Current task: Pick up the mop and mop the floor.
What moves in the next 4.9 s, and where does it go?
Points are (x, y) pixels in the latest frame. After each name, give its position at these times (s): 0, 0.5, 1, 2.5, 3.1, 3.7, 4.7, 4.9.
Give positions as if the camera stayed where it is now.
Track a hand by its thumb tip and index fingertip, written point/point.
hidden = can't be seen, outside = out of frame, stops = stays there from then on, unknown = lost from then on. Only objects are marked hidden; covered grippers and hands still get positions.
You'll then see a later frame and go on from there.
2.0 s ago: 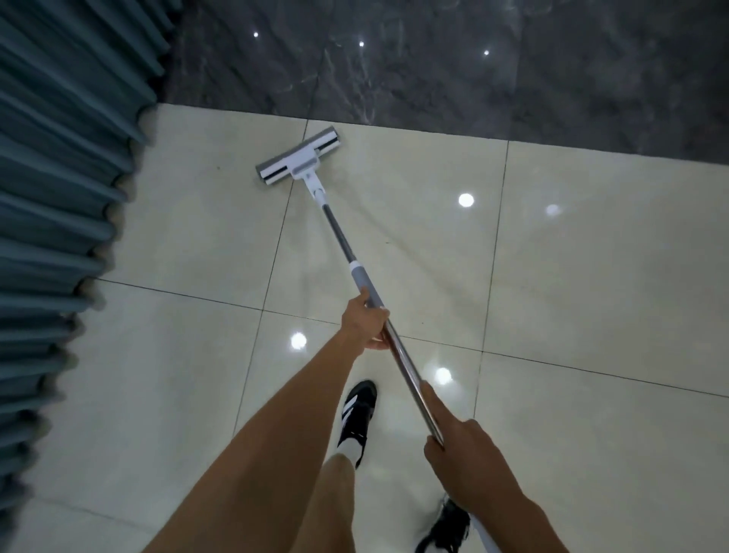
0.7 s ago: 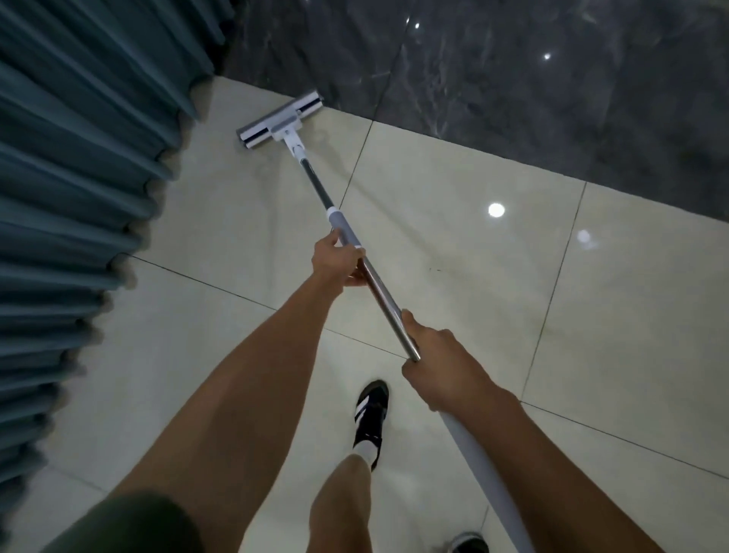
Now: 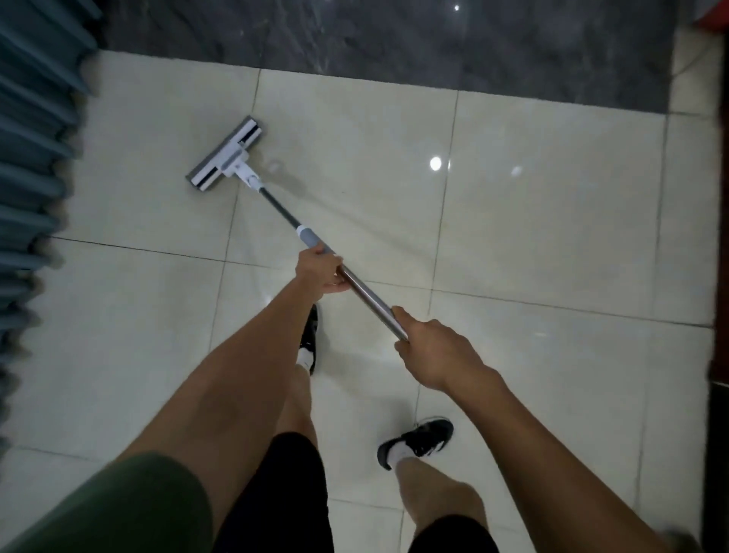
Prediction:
white and silver sponge mop: (334, 262) (422, 325) (471, 279) (701, 399) outside outside (663, 416) (657, 486)
left hand: (341, 263)/(331, 250) (409, 312)/(398, 301) (454, 271)/(446, 273) (653, 372)/(636, 369) (694, 514)/(665, 494) outside (625, 383)/(623, 376) (624, 447)/(615, 435)
right hand: (400, 337)/(393, 305) (500, 406)/(486, 367) (568, 333)/(548, 301) outside outside outside outside outside

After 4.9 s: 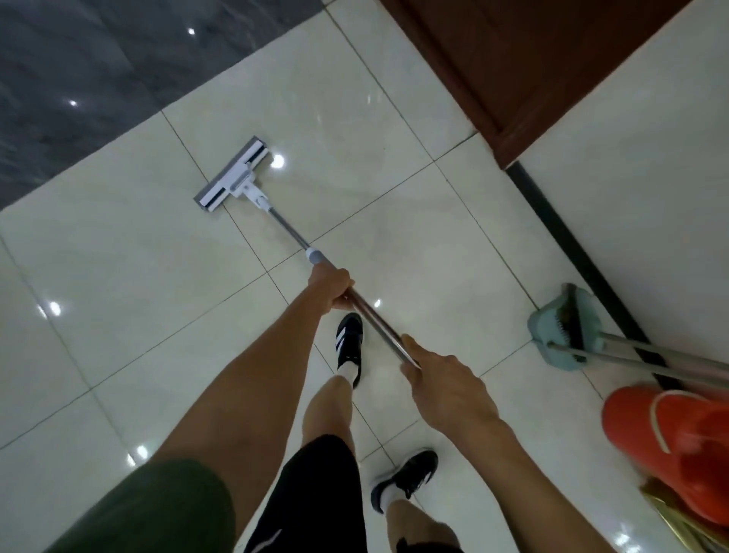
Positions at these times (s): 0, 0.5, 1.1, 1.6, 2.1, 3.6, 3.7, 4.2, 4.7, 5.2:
white and silver sponge mop: (352, 295) (456, 469) (374, 420) (334, 302) (361, 445) outside outside outside (114, 493) (96, 466)
left hand: (349, 283)/(341, 280) (449, 438)/(436, 429) (374, 396)/(363, 372) (340, 287)/(332, 278) (369, 417)/(363, 404) outside/(330, 532) outside/(320, 522) (238, 507)/(225, 460) (139, 457)/(124, 454) (122, 435)/(112, 435)
right hand: (407, 357)/(407, 329) outside/(523, 548) (409, 541)/(410, 496) (360, 383)/(367, 355) outside/(382, 535) outside outside outside outside/(146, 536) (127, 536)/(119, 496)

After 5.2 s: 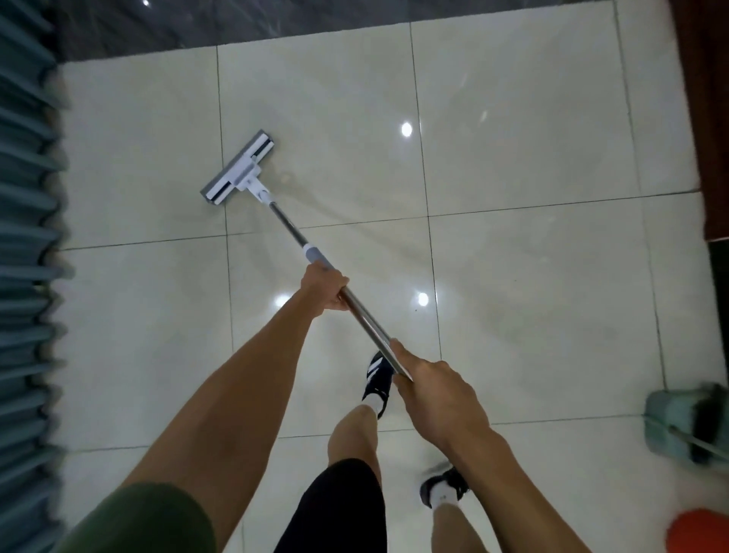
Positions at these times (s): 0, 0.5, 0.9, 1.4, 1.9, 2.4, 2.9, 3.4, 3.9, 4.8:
white and silver sponge mop: (346, 294) (501, 374) (534, 387) (407, 245) (393, 207) (581, 369) (606, 391) (533, 360) (680, 506) outside
left hand: (347, 282)/(336, 277) (484, 352)/(470, 349) (510, 361)/(495, 353) (400, 235)/(387, 224) (389, 204)/(378, 200) (562, 351)/(545, 346) (576, 362)/(564, 359) (512, 330)/(504, 329) (646, 464)/(628, 458) outside
right hand: (399, 368)/(394, 330) (596, 480)/(581, 433) (627, 495)/(607, 447) (453, 309)/(448, 275) (443, 263)/(438, 233) (683, 474)/(662, 425) (712, 499)/(686, 449) (600, 445)/(585, 404) outside outside

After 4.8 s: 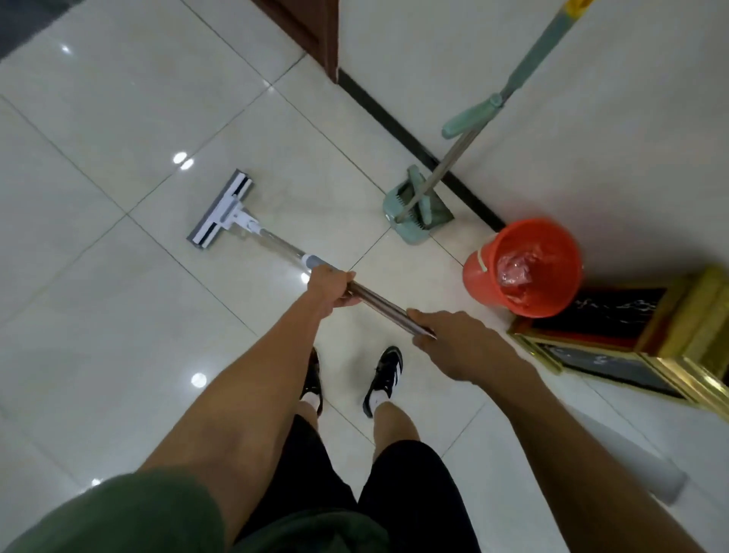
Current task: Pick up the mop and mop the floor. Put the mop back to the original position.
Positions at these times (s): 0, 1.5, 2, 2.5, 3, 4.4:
white and silver sponge mop: (355, 290) (549, 337) (548, 265) (450, 42) outside outside
left hand: (353, 276)/(346, 280) (489, 312)/(499, 302) (473, 252)/(459, 242) (403, 149)/(396, 130) (391, 47)/(375, 29) outside
right hand: (414, 331)/(408, 307) outside/(722, 358) unknown

